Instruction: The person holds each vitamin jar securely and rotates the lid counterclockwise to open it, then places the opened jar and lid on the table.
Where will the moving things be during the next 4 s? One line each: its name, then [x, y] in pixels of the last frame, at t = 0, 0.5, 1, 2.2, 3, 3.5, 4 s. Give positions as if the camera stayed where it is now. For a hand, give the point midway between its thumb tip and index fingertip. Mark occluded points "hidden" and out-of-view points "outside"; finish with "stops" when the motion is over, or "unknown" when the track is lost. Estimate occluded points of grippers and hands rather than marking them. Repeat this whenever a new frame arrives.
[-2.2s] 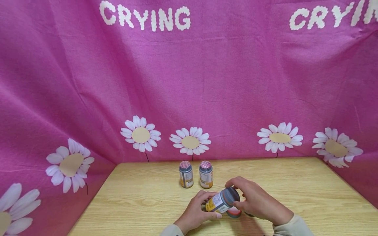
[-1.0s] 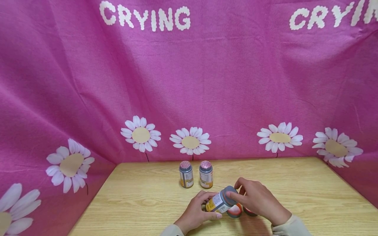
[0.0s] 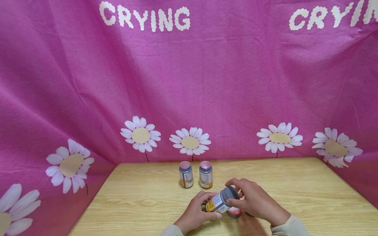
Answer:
vitamin jar with white and yellow label: [218, 203] [218, 202] [217, 193] [201, 185] [198, 184] stops
gray jar lid with orange inside: [230, 195] [234, 192] [236, 191] [237, 191] [238, 192] [238, 195] [238, 197]
left hand: [221, 199] [221, 198] [220, 191] [204, 184] [201, 183] stops
right hand: [226, 191] [229, 188] [234, 189] [235, 189] [236, 190] [238, 192] [238, 194]

